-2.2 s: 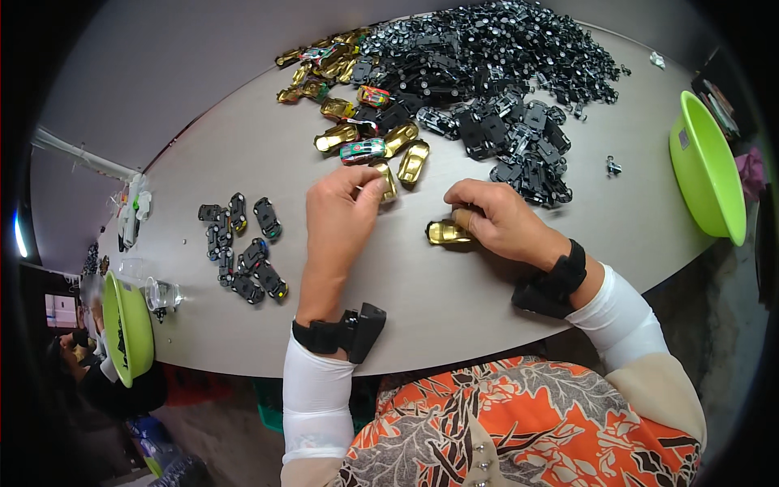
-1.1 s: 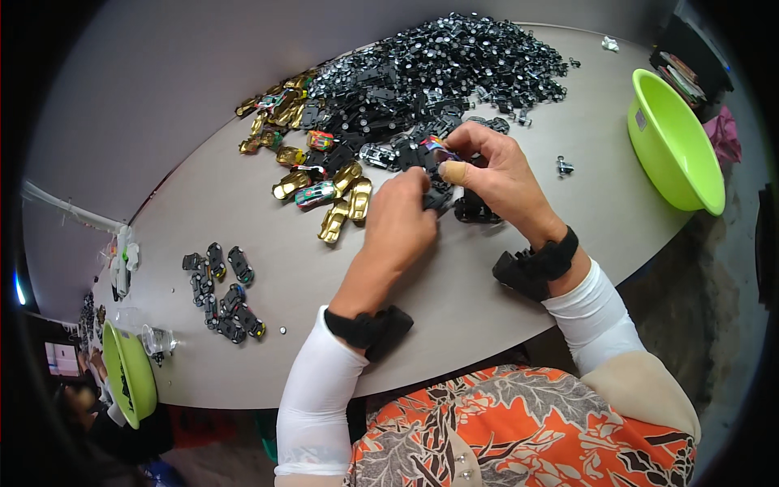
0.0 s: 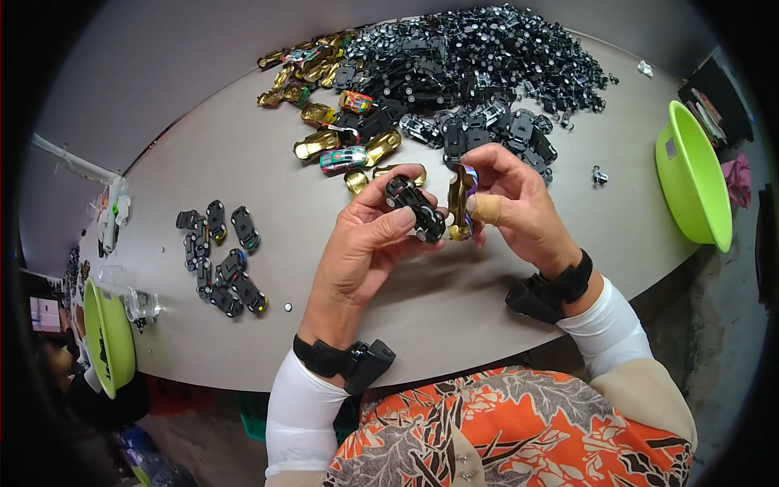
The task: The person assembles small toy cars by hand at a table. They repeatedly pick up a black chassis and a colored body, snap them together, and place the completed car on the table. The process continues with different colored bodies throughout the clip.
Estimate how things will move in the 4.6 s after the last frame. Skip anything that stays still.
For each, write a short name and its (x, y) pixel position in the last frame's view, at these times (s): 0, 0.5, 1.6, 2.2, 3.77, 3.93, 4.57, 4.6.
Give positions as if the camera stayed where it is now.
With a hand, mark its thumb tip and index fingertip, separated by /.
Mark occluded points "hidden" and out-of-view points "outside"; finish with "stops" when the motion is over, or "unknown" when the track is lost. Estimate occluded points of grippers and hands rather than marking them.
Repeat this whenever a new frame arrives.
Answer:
purple and gold car body: (463, 201) (461, 205) (450, 213) (437, 234) (420, 258) (416, 257) (415, 264) (412, 257)
black car chassis: (415, 208) (423, 213) (442, 221) (434, 235) (417, 259) (413, 258) (413, 265) (409, 259)
left hand: (412, 212)/(416, 170) (423, 220)/(421, 173) (436, 225)/(445, 198) (438, 239)/(441, 230) (429, 265)/(429, 256) (424, 263)/(426, 252) (415, 262)/(415, 246) (410, 259)/(410, 242)
right hand: (470, 199)/(460, 163) (460, 221)/(466, 173) (452, 231)/(445, 198) (456, 230)/(453, 226) (437, 253)/(432, 244) (426, 242)/(423, 240) (433, 249)/(425, 248) (432, 250)/(425, 249)

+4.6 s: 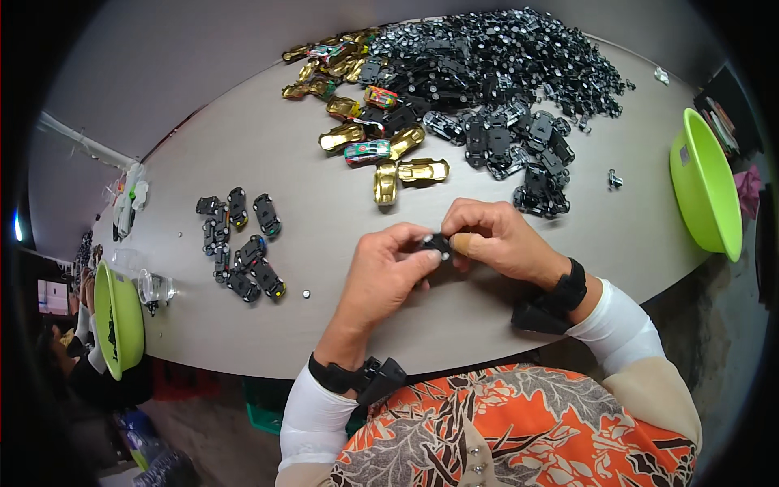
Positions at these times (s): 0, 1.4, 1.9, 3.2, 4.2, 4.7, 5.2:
purple and gold car body: (435, 247) (277, 171) stops
black car chassis: (432, 248) (277, 169) stops
white, black and gold car body: (386, 184) (522, 149) (494, 175) (480, 199) (467, 214) (465, 213) (455, 222)
black car chassis: hidden hidden (454, 172) (442, 201) (464, 216) (463, 215) (455, 224)
left hand: (431, 251)/(432, 235) (464, 150)/(452, 146) (448, 163)/(442, 145) (444, 205)/(446, 177) (464, 224)/(464, 187) (457, 216)/(463, 187) (459, 226)/(459, 206)
right hand: (453, 243)/(446, 241) (518, 155)/(527, 137) (496, 182)/(493, 156) (483, 212)/(483, 166) (478, 229)/(468, 196) (471, 225)/(466, 193) (481, 221)/(472, 204)

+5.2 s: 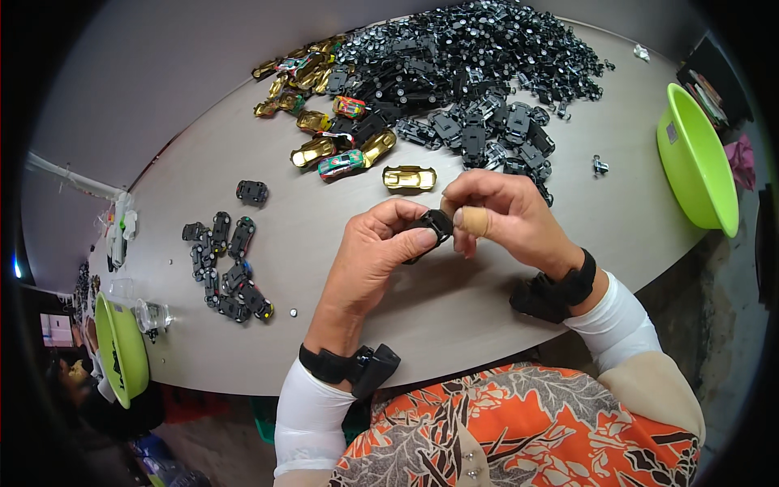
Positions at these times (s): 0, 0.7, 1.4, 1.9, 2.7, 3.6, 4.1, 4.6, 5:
white, black and gold car body: (430, 230) (424, 225) (426, 230) (423, 256) (252, 231) stops
black car chassis: (427, 233) (423, 226) (423, 233) (420, 258) (252, 230) stops
yellow and gold car body: (409, 178) (409, 178) (409, 178) (409, 178) (409, 178) (409, 198) (403, 209) (425, 210) (411, 220)
black car chassis: hidden hidden hidden hidden (455, 147) (373, 213) (404, 231) (389, 220) (403, 228)
left hand: (434, 233)/(434, 212) (446, 239)/(432, 215) (439, 238)/(439, 226) (430, 266)/(426, 255) (432, 185)/(415, 158) (374, 215)/(374, 188) (401, 236)/(405, 202) (383, 223)/(392, 192) (401, 238)/(404, 202)
right hand: (456, 226)/(445, 209) (453, 219)/(447, 209) (454, 222)/(453, 224) (439, 254)/(439, 245) (472, 163)/(466, 153) (431, 211)/(419, 192) (422, 230)/(424, 197) (427, 223)/(422, 176) (430, 238)/(420, 202)

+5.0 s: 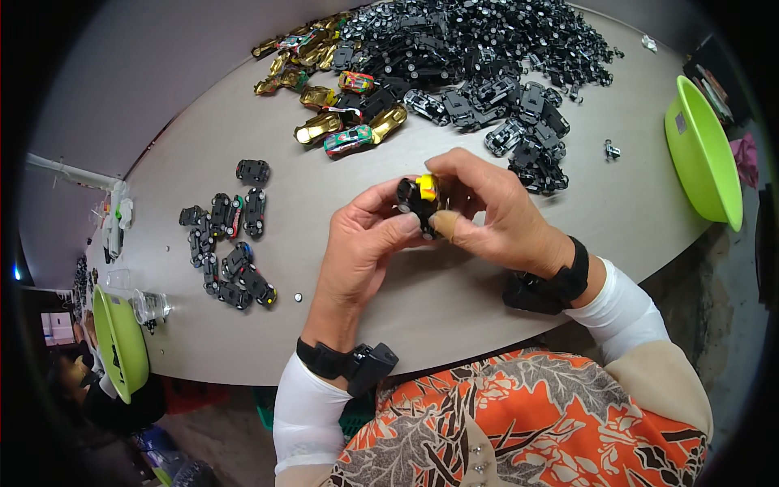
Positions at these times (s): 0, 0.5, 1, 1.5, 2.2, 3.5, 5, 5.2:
yellow and gold car body: (428, 197) (428, 205) (431, 208) (435, 224) (409, 216) (445, 224) (226, 186) (226, 186)
black car chassis: (416, 207) (423, 211) (421, 215) (429, 226) (404, 219) (443, 230) (226, 186) (226, 186)
green, red and white car body: (348, 140) (348, 140) (348, 140) (348, 140) (348, 140) (348, 140) (414, 163) (423, 188)
gold car body with yellow-green paint: (319, 128) (319, 128) (319, 128) (319, 128) (319, 128) (319, 128) (375, 157) (385, 165)
gold car body: (387, 123) (387, 123) (387, 123) (387, 123) (387, 123) (387, 123) (441, 134) (452, 156)
gold car body with white and red trim: (346, 114) (346, 114) (346, 114) (346, 114) (346, 114) (346, 114) (390, 133) (411, 156)
left hand: (414, 216)/(416, 180) (426, 225)/(428, 182) (428, 228)/(426, 183) (438, 240)/(436, 230) (405, 214)/(399, 199) (444, 237)/(449, 219) (394, 172)/(371, 129) (392, 188)/(372, 141)
right hand: (445, 217)/(435, 179) (441, 223)/(429, 196) (440, 227)/(434, 203) (448, 234)/(444, 224) (445, 201)/(436, 204) (454, 216)/(446, 216) (436, 220)/(439, 210) (448, 188)/(450, 181)

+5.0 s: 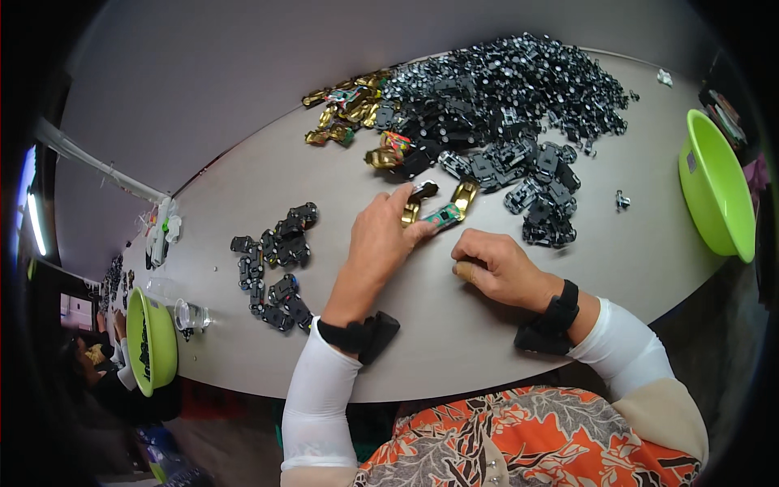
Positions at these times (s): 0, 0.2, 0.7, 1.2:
green, red and white car body: (443, 218) (449, 241) (449, 240) (470, 256)
gold car body with yellow-green paint: (410, 212) (419, 220) (438, 242) (441, 244)
gold car body: (465, 195) (473, 215) stops
gold car body with white and red trim: (424, 191) (441, 212) (433, 208) (433, 208)
left hand: (426, 225)/(408, 186) (424, 238)/(409, 196) (448, 252)/(448, 220) (436, 243)/(435, 215)
right hand: (459, 268)/(462, 259) (471, 241)/(473, 235) (455, 264)/(453, 229) (491, 248)/(475, 217)

